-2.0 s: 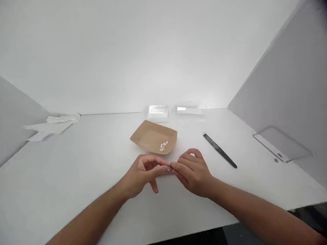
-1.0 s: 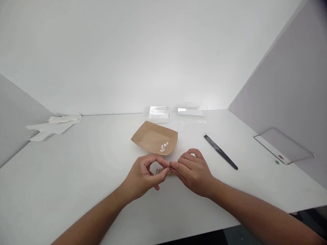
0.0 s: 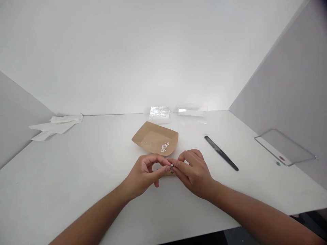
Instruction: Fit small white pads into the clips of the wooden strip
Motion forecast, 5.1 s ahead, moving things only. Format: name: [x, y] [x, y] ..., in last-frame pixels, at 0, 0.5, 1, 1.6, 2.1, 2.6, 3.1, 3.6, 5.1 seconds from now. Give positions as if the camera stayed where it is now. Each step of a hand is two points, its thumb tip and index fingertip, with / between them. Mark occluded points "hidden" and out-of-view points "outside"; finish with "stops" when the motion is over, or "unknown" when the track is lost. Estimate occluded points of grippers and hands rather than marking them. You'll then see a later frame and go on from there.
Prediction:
left hand: [172, 167]/[169, 170] [170, 166]/[169, 170] [158, 157]/[159, 159] [156, 162]/[160, 159] [169, 176]/[172, 173] [165, 173]/[168, 170] [166, 174]/[166, 175] stops
right hand: [176, 166]/[168, 159] [177, 165]/[170, 157] [176, 163]/[169, 160] [175, 166]/[168, 164] [172, 171]/[168, 170] [169, 181]/[168, 164] [171, 181]/[169, 170] [171, 179]/[170, 171] [170, 177]/[175, 172]

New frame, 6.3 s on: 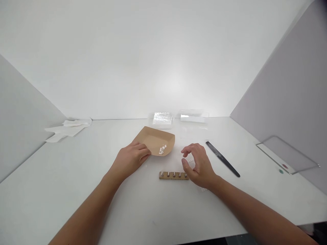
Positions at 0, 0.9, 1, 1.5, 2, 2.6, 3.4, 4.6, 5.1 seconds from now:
brown paper tray: [154, 141] [143, 137] stops
black nail file: [223, 159] [223, 159] [223, 159] [223, 159] [223, 159] [223, 159] [223, 159] [207, 149] [202, 151]
clear plastic packaging: [194, 120] [194, 120] [194, 120] [194, 120] [199, 125] [199, 122] [197, 116] stops
left hand: [148, 153]/[149, 156] [156, 156]/[155, 159] [156, 156]/[154, 159] [158, 158]/[162, 149] [159, 160]/[159, 164] [160, 161]/[159, 164] [160, 161]/[160, 164] [159, 160]/[159, 162] [158, 159]/[158, 162]
right hand: [185, 160]/[183, 155] [192, 148]/[186, 143] [196, 142]/[191, 141] [209, 135]/[204, 128] [208, 134]/[203, 135] [205, 136]/[204, 134] [201, 145]/[205, 149] [203, 151]/[208, 152] [198, 144]/[204, 150]

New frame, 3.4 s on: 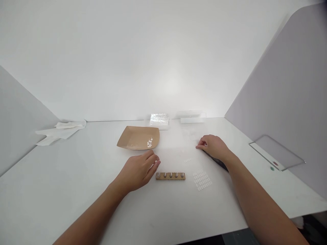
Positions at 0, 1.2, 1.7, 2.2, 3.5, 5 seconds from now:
black nail file: [218, 161] [203, 150] [199, 153] [197, 152] [199, 151] [169, 157]
left hand: [156, 162]/[157, 165] [155, 161]/[155, 163] [154, 160]/[154, 163] [141, 160]/[158, 147] [151, 157]/[156, 154] [159, 157]/[160, 156]
right hand: [198, 145]/[201, 149] [200, 151]/[204, 152] [195, 144]/[200, 150] [193, 145]/[197, 149] [197, 151]/[196, 150] [172, 160]/[174, 160]

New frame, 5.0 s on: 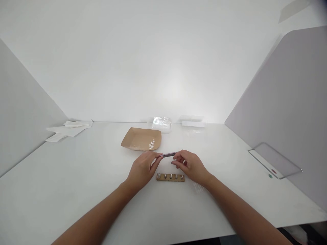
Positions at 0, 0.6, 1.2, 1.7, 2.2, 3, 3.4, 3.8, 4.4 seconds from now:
wooden strip with metal clips: [171, 178] [171, 178] [171, 177] [172, 186] stops
black nail file: [173, 154] [172, 158] [172, 162] [175, 165] [172, 160] [173, 159] [172, 160] [169, 161] [171, 158]
left hand: [161, 158]/[162, 158] [163, 160]/[161, 163] [165, 165]/[164, 169] [168, 171]/[165, 176] [163, 162]/[166, 162] [165, 168]/[167, 167] [166, 167]/[170, 160] [166, 166]/[172, 161] [166, 163]/[171, 159]
right hand: [173, 162]/[175, 161] [180, 160]/[178, 160] [178, 169]/[178, 171] [178, 171]/[179, 176] [180, 164]/[183, 173] [178, 161]/[184, 171] [178, 162]/[182, 171] [180, 162]/[187, 170] [181, 159]/[188, 168]

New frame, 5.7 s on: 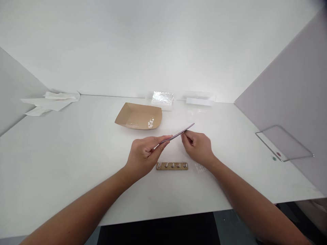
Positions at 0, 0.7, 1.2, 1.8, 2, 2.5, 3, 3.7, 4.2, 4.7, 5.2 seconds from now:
left hand: [166, 143]/[171, 138] [162, 141]/[166, 137] [159, 140]/[159, 142] [159, 139]/[159, 140] [161, 139]/[164, 135] [164, 145]/[168, 136] [163, 145]/[170, 137] stops
right hand: [182, 137]/[192, 145] [183, 138]/[176, 137] [181, 141]/[178, 140] [182, 139]/[179, 137] [183, 138]/[180, 138] [182, 136]/[181, 138] [181, 137]/[183, 141] [183, 134]/[186, 139] [185, 132]/[187, 137] [185, 132]/[187, 138] [187, 130]/[189, 136]

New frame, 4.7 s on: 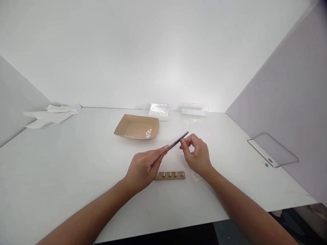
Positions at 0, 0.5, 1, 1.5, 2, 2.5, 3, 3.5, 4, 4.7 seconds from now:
right hand: [182, 141]/[184, 147] [183, 139]/[186, 145] [182, 140]/[185, 146] [183, 140]/[186, 145] [176, 148]/[178, 154] [177, 144]/[179, 150] [178, 142]/[179, 148] [177, 142]/[179, 149] [175, 145]/[178, 152] [178, 143]/[181, 150]

